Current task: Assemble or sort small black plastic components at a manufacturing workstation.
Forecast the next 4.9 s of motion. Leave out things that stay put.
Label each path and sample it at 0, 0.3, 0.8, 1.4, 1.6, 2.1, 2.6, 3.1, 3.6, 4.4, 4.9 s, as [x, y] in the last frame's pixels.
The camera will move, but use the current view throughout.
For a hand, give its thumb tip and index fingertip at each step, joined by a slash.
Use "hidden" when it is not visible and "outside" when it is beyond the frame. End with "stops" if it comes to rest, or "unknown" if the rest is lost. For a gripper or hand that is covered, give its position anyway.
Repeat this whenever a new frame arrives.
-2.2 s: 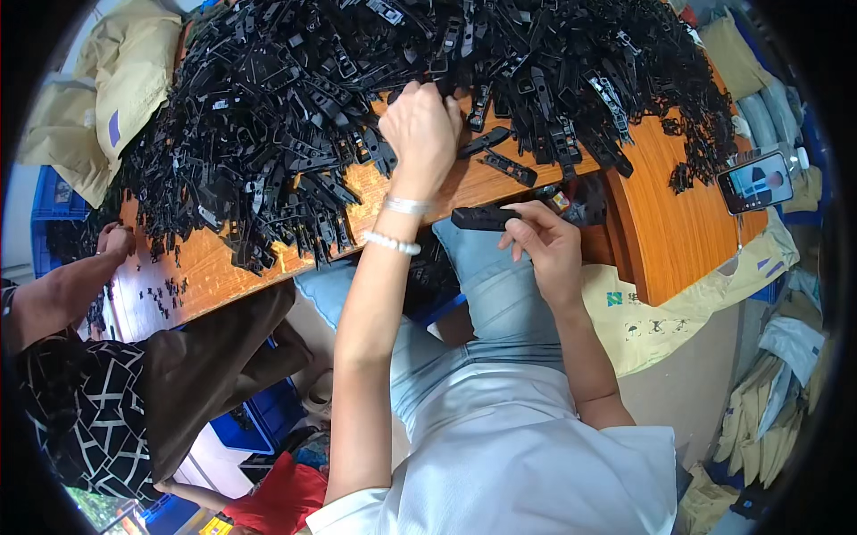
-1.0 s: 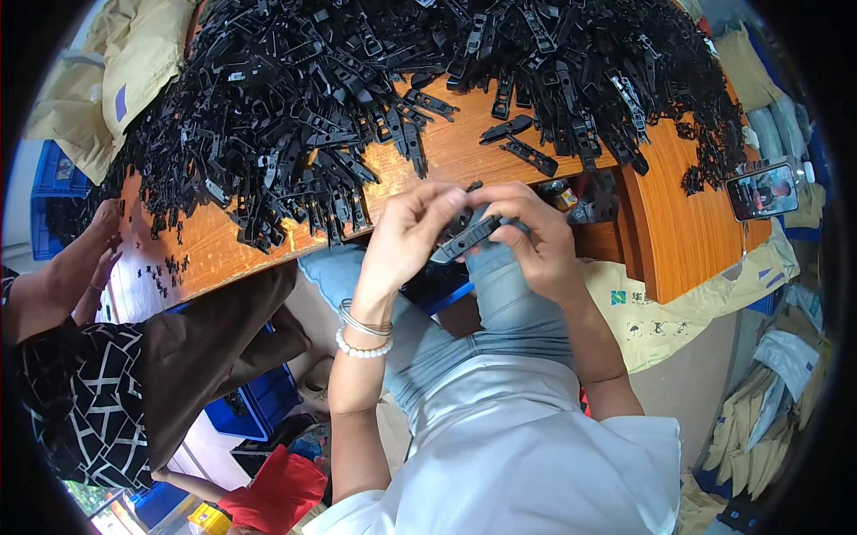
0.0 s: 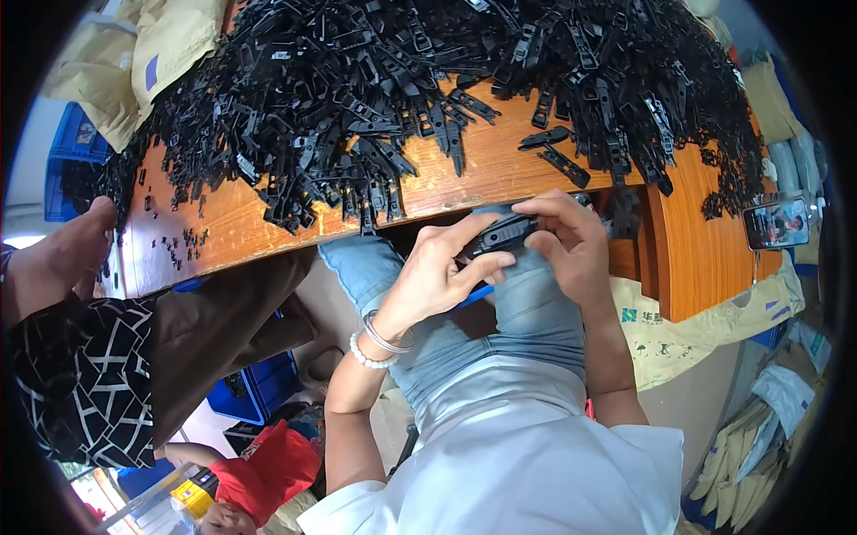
black plastic clip body: [501, 238] [360, 126] hidden hidden hidden hidden hidden hidden hidden hidden hidden
black plastic clip body: hidden hidden hidden [411, 124] [439, 160] [490, 219] [530, 243] [639, 218] [573, 212] [561, 224] [711, 153]
small black plastic frame insert: hidden hidden hidden [697, 165] [697, 170] [695, 174] [543, 241] hidden hidden hidden hidden
slotted black plastic strip: [565, 166] [565, 166] [565, 166] [565, 166] [565, 166] [565, 166] [565, 166] [568, 168] [559, 206] [555, 217] hidden
left hand: [501, 261]/[502, 230] [336, 114]/[338, 110] [299, 83]/[301, 73] [406, 137]/[397, 110] [440, 174]/[433, 143] [497, 239]/[493, 202] [532, 261]/[535, 225] [568, 177]/[565, 165] [544, 217]/[554, 203] [580, 237]/[575, 234] [650, 201]/[671, 166]
right hand: [522, 238]/[520, 200] [498, 257]/[483, 240] [635, 218]/[629, 214] [699, 171]/[707, 156] [697, 176]/[705, 164] [691, 187]/[694, 190] [558, 263]/[560, 246] [657, 236]/[648, 221] [601, 222]/[589, 210] [588, 235]/[581, 218] [714, 174]/[703, 158]

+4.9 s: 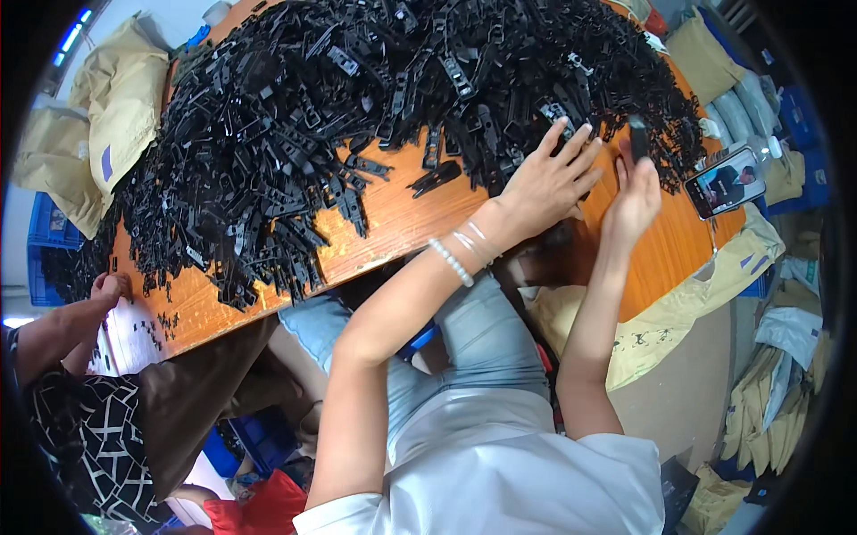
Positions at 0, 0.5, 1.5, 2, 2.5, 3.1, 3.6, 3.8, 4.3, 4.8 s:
black plastic clip body: [639, 139] [549, 88] [500, 92] [534, 101] [567, 177] [535, 167] [520, 162] [518, 178] [446, 238] [425, 276]
long black plastic lever: hidden hidden hidden hidden hidden hidden [447, 81] [415, 130] [442, 209] [416, 258]
left hand: [578, 209]/[593, 167] [546, 161]/[544, 134] [479, 178]/[471, 145] [475, 178]/[462, 134] [484, 140]/[482, 130] [499, 98]/[493, 96] [456, 74]/[433, 72] [421, 125]/[401, 105] [406, 218]/[422, 213] [420, 291]/[405, 249]
right hand: [645, 160]/[632, 147] [570, 93]/[561, 85] [520, 101]/[516, 99] [555, 119]/[546, 108] [585, 196]/[572, 180] [558, 178]/[540, 173] [547, 172]/[527, 166] [543, 181]/[527, 177] [465, 246]/[465, 228] [444, 275]/[444, 232]

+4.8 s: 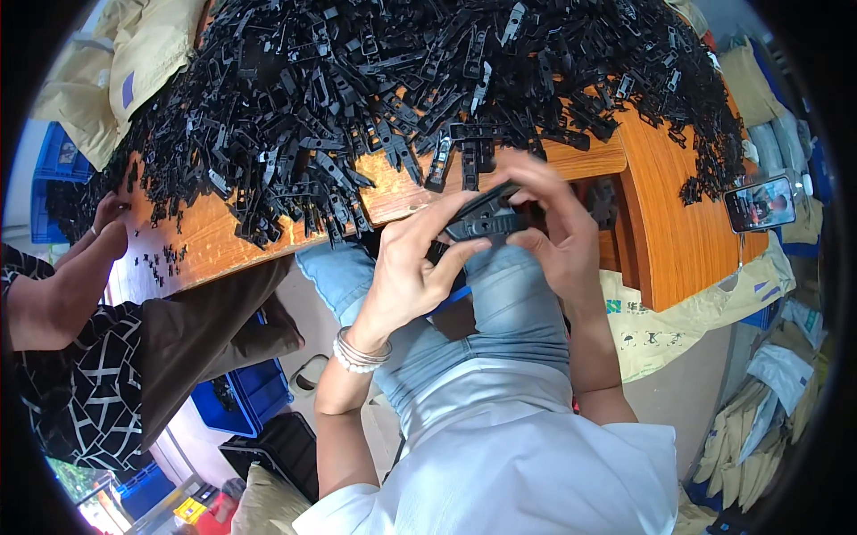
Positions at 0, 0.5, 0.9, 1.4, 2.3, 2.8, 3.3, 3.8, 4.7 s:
black plastic clip body: [487, 226] [467, 250] [321, 140] hidden hidden hidden hidden hidden hidden
long black plastic lever: [481, 205] [463, 241] hidden hidden hidden hidden hidden hidden hidden
black plastic clip body: hidden hidden hidden hidden [523, 210] [604, 213] [633, 161] [617, 154] [545, 218]
small black plastic frame insert: hidden hidden hidden hidden [624, 136] [634, 131] [635, 142] [651, 132] [555, 207]
left hand: [478, 242]/[471, 194] [456, 269]/[454, 231] [309, 142]/[308, 134] [309, 75]/[298, 91] [528, 232]/[532, 197] [605, 231]/[611, 197] [632, 174]/[633, 154] [627, 162]/[623, 138] [524, 182]/[557, 214]
right hand: [508, 228]/[515, 182] [490, 260]/[480, 221] [466, 264]/[455, 254] [608, 173]/[605, 170] [636, 134]/[641, 131] [645, 129]/[645, 121] [642, 135]/[636, 126] [655, 126]/[654, 125] [578, 210]/[569, 186]

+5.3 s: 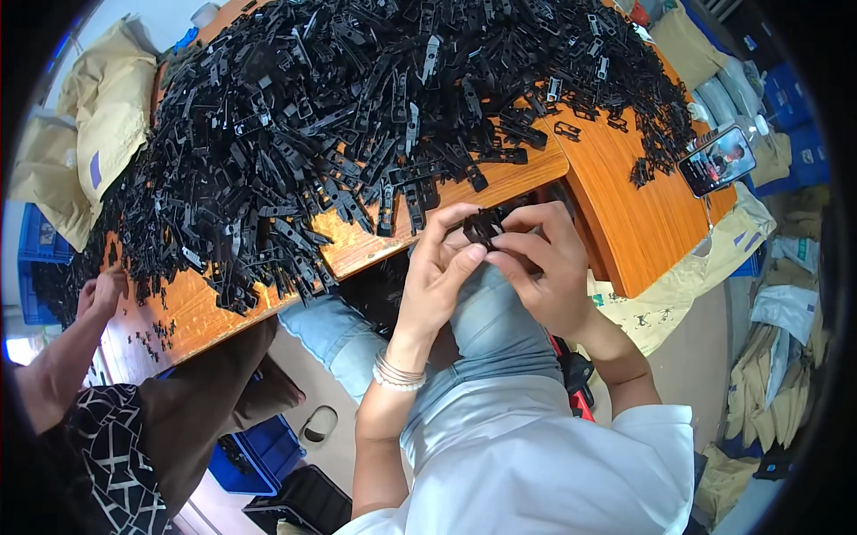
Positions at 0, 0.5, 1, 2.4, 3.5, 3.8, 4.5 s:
black plastic clip body: [482, 229] [478, 238] [494, 210] [525, 199] [461, 270] [450, 276] [443, 272]
long black plastic lever: hidden hidden [417, 167] hidden [456, 250] [439, 255] [433, 264]
left hand: [481, 247]/[475, 207] [481, 253]/[473, 217] [399, 186]/[393, 180] [479, 142]/[472, 137] [462, 292]/[452, 237] [452, 295]/[442, 242] [445, 291]/[434, 249]
right hand: [499, 254]/[502, 241] [500, 254]/[499, 239] [511, 220]/[504, 212] [546, 205]/[536, 197] [478, 269]/[477, 230] [469, 285]/[458, 230] [465, 271]/[451, 246]

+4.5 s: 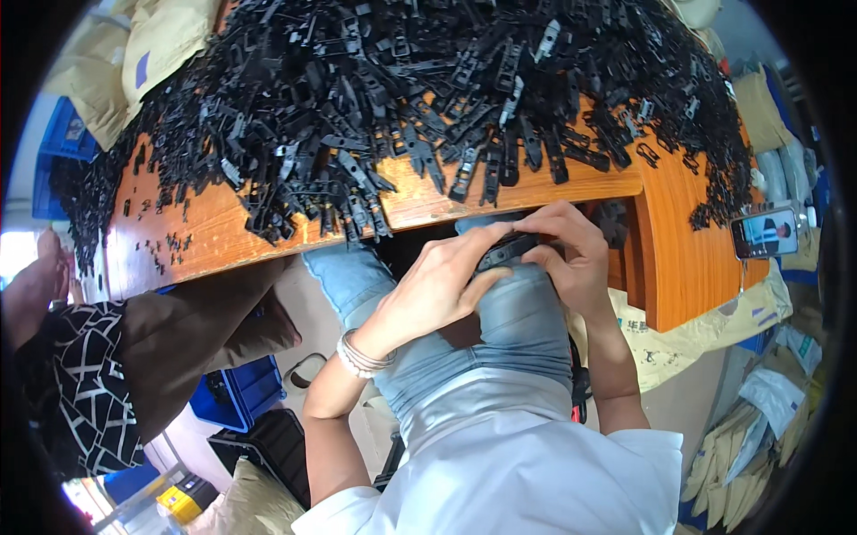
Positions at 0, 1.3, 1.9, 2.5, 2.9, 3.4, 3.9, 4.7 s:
black plastic clip body: hidden [455, 174] [506, 263] [560, 224] [522, 212] [503, 228] [494, 231] [477, 250]
small black plastic frame insert: [648, 155] [643, 152] [524, 249] hidden hidden hidden hidden hidden
slotted black plastic strip: [465, 174] [465, 174] [465, 174] [466, 161] [468, 168] [477, 223] [484, 224] hidden
left hand: [503, 271]/[505, 226] [455, 168]/[442, 128] [498, 229]/[530, 228] [468, 188]/[454, 185] [455, 189]/[446, 189] [488, 215]/[491, 232] [511, 231]/[500, 245] [401, 16]/[402, 9]
right hand: [525, 257]/[520, 228] [642, 169]/[645, 161] [553, 248]/[535, 248] [573, 243]/[574, 229] [541, 225]/[541, 212] [512, 241]/[522, 238] [517, 245]/[515, 222] [502, 255]/[495, 235]

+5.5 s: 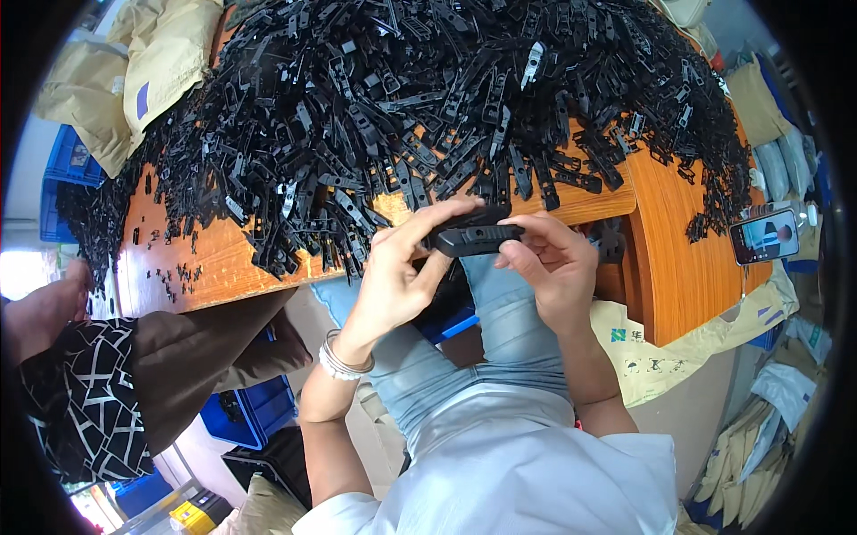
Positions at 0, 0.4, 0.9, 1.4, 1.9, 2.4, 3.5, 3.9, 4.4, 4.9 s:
black plastic clip body: [478, 239] [468, 252] [465, 270] hidden hidden hidden hidden hidden hidden hidden
long black plastic lever: [475, 217] [468, 225] [456, 258] hidden hidden hidden hidden hidden hidden hidden
black plastic clip body: hidden hidden hidden hidden hidden hidden [479, 212] [490, 224] [492, 247] [498, 272]
small black plastic frame insert: hidden hidden hidden hidden hidden hidden hidden [593, 145] [515, 247] [507, 269]
left hand: [451, 253]/[466, 202] [466, 272]/[459, 221] [464, 297]/[457, 254] [279, 180]/[279, 171] [299, 160]/[287, 152] [293, 152]/[288, 152] [467, 201]/[471, 179] [472, 205]/[495, 190] [482, 223]/[509, 208] [496, 238]/[519, 259]
right hand: [504, 250]/[502, 223] [490, 262]/[494, 223] [491, 268]/[480, 238] [472, 296]/[463, 285] [498, 287]/[494, 275] [542, 259]/[537, 248] [580, 157]/[572, 140] [593, 149]/[585, 131] [535, 237]/[537, 229] [525, 283]/[521, 257]

